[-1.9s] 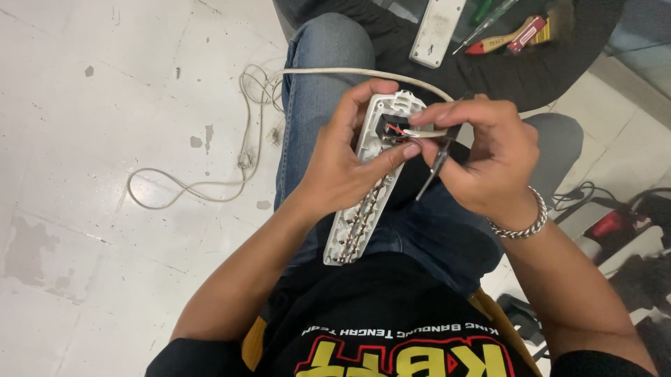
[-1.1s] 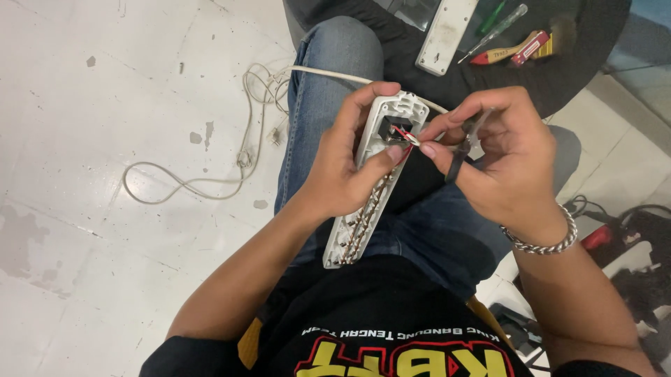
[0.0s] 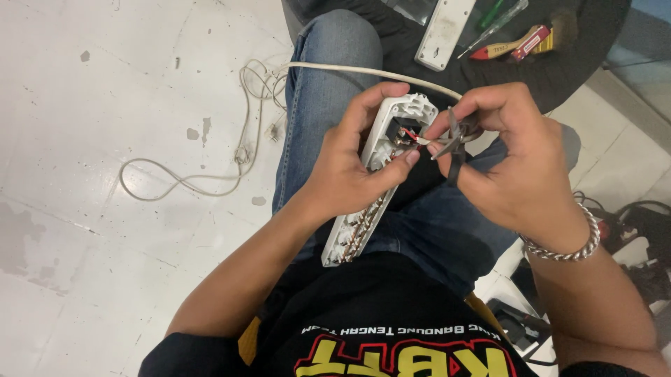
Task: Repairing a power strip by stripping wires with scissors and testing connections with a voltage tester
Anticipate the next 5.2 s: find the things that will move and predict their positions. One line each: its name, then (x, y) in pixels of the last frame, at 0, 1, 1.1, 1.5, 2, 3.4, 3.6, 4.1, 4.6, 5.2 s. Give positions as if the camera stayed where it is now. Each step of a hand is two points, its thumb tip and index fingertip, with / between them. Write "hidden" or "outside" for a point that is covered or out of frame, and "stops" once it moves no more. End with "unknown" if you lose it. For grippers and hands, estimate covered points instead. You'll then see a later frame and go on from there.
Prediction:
opened white power strip: (376, 179) (375, 180) (373, 180) (359, 178) (354, 178) (354, 170) (350, 164) (338, 169) (349, 175) (362, 172)
black-handled scissors: (457, 142) (462, 143) (468, 134) (470, 146) (419, 181) (387, 139) (386, 139) (359, 167) (354, 166) (367, 169)
white power cord: (290, 65) (292, 58) (289, 55) (292, 50) (291, 57) (291, 61) (288, 58) (272, 69) (271, 88) (283, 87)
left hand: (415, 156)/(401, 90) (410, 145)/(395, 93) (404, 145)/(391, 94) (383, 138)/(360, 88) (360, 140)/(322, 90) (323, 106)/(317, 97) (316, 106)/(316, 94) (316, 141)/(314, 123) (333, 163)/(330, 150) (353, 168)/(348, 159)
right hand: (437, 145)/(464, 116) (423, 142)/(462, 112) (420, 141)/(463, 111) (416, 190)/(431, 154) (380, 223)/(406, 186) (370, 170)/(375, 146) (367, 176)/(371, 157) (335, 197)/(367, 167) (362, 207)/(372, 173) (369, 215)/(380, 178)

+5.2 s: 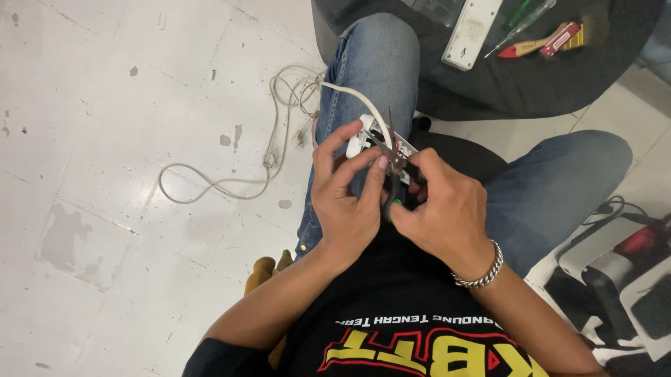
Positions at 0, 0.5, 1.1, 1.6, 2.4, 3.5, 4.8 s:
black-handled scissors: (396, 162) (395, 164) (392, 170) (401, 175) (403, 172) (406, 172) (456, 140)
white power cord: (322, 84) (320, 83) (313, 98) (314, 98) (318, 94) (316, 101) (316, 102)
right hand: (398, 207)/(408, 171) (405, 203)/(412, 182) (398, 208)/(401, 181) (391, 208)/(401, 200) (409, 202)/(416, 175) (404, 202)/(415, 185) (410, 169)/(427, 143)

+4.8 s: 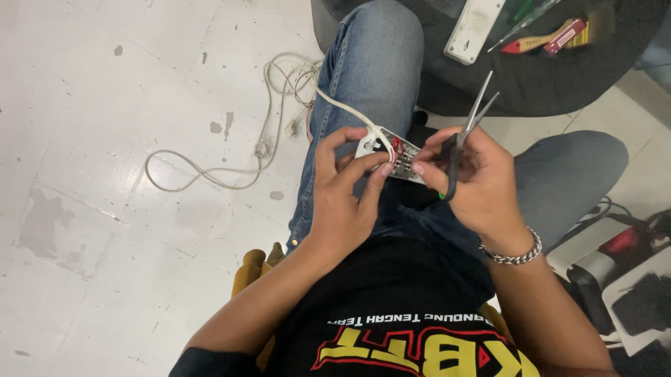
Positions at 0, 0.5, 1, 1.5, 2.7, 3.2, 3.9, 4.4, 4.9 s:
opened white power strip: (405, 160) (399, 159) (401, 159) (388, 161) (396, 169) (398, 171) (392, 171) stops
black-handled scissors: (461, 136) (429, 149) (432, 151) (416, 147) (441, 109) (425, 110) (413, 112) (406, 119) (408, 123)
left hand: (384, 165)/(385, 155) (377, 159)/(378, 150) (375, 144)/(388, 123) (355, 138)/(353, 127) (397, 154)/(370, 110) (358, 160)/(349, 117) (356, 139)/(346, 104) (356, 145)/(347, 107) (365, 155)/(346, 133)
right hand: (413, 164)/(431, 138) (384, 167)/(404, 141) (382, 159)/(403, 138) (369, 155)/(390, 138) (388, 137)/(403, 111) (378, 142)/(393, 106) (370, 129)/(389, 102) (372, 135)/(386, 107) (368, 138)/(383, 112)

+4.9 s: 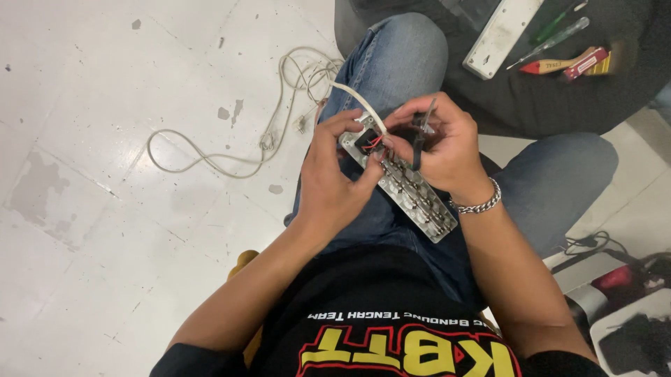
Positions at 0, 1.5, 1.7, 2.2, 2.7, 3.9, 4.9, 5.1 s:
opened white power strip: (399, 179) (396, 178) (395, 181) (393, 180) (397, 180) (399, 179) (415, 205) (419, 210)
black-handled scissors: (423, 129) (403, 113) (397, 111) (402, 114) (417, 114) (423, 113) (482, 98) (492, 95)
white power cord: (332, 84) (330, 90) (329, 88) (330, 84) (324, 83) (323, 84) (334, 70) (332, 67)
left hand: (375, 155)/(359, 130) (367, 155)/(348, 142) (365, 152)/(345, 140) (370, 153)/(339, 131) (380, 159)/(343, 127) (384, 159)/(356, 130) (392, 139)/(369, 93) (390, 139)/(376, 92)
right hand: (380, 139)/(398, 114) (370, 147)/(384, 104) (365, 146)/(378, 102) (367, 147)/(385, 103) (370, 157)/(397, 98) (377, 153)/(401, 103) (417, 133)/(442, 94) (428, 135)/(451, 95)

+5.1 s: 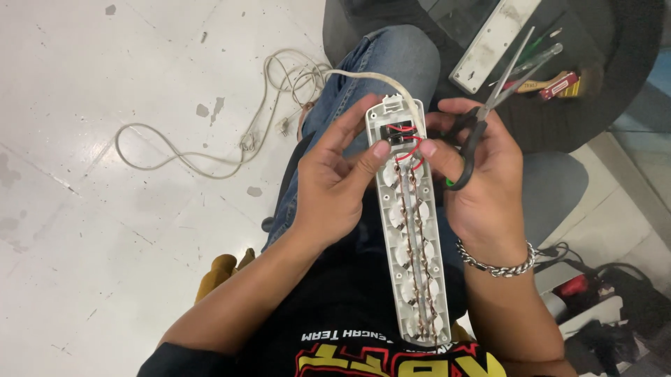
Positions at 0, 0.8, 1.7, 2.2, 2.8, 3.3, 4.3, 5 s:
opened white power strip: (410, 220) (409, 235) (421, 240) (432, 240) (435, 241) (436, 241) (438, 243) (439, 246)
black-handled scissors: (484, 111) (497, 139) (486, 211) (472, 215) (468, 228) (474, 238) (469, 243) (466, 247)
white power cord: (328, 71) (322, 79) (322, 79) (335, 64) (343, 60) (346, 62) stops
left hand: (385, 148)/(371, 100) (369, 133)/(358, 101) (379, 142)/(373, 109) (393, 157)/(380, 116) (390, 158)/(382, 125) (391, 157)/(385, 126) (391, 161)/(384, 130) (393, 162)/(386, 132)
right hand: (422, 146)/(444, 108) (445, 169)/(478, 137) (494, 237)/(510, 201) (479, 248)/(514, 223) (466, 271)/(509, 235) (474, 286)/(518, 252) (458, 289)/(510, 261) (457, 295)/(516, 269)

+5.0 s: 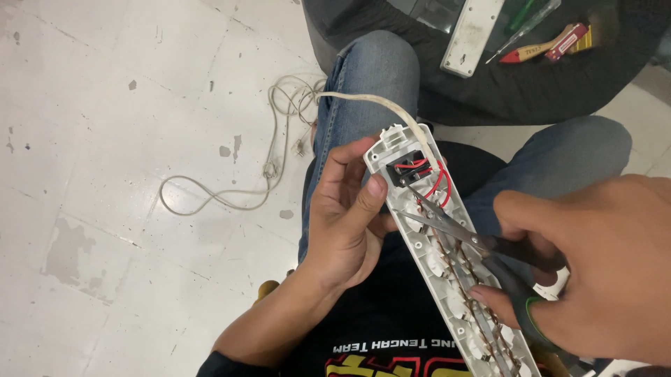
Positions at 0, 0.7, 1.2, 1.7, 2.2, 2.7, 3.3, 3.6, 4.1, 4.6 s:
opened white power strip: (447, 253) (445, 245) (427, 235) (400, 228) (403, 224) (388, 233) (385, 234) (386, 238) (384, 245) (384, 252)
black-handled scissors: (483, 245) (482, 243) (506, 241) (527, 223) (596, 143) (477, 137) (502, 109) (499, 149) (474, 196) (509, 169)
white power cord: (318, 94) (324, 90) (309, 90) (281, 104) (290, 104) (290, 103) (290, 102) (285, 105) (288, 105) (279, 115)
left hand: (380, 181)/(372, 149) (387, 185)/(372, 153) (382, 190)/(365, 153) (394, 214)/(357, 168) (370, 170)/(359, 127) (370, 141)/(374, 114) (383, 142)/(380, 121) (381, 153)/(383, 125) (401, 171)/(383, 134) (402, 174)/(384, 134)
right hand: (484, 297)/(541, 261) (477, 298)/(524, 255) (498, 292)/(535, 241) (500, 266)/(523, 212) (493, 159)/(540, 106) (427, 165)/(434, 101) (436, 156)/(445, 97) (440, 177)/(447, 116) (444, 178)/(435, 126) (446, 179)/(456, 113)

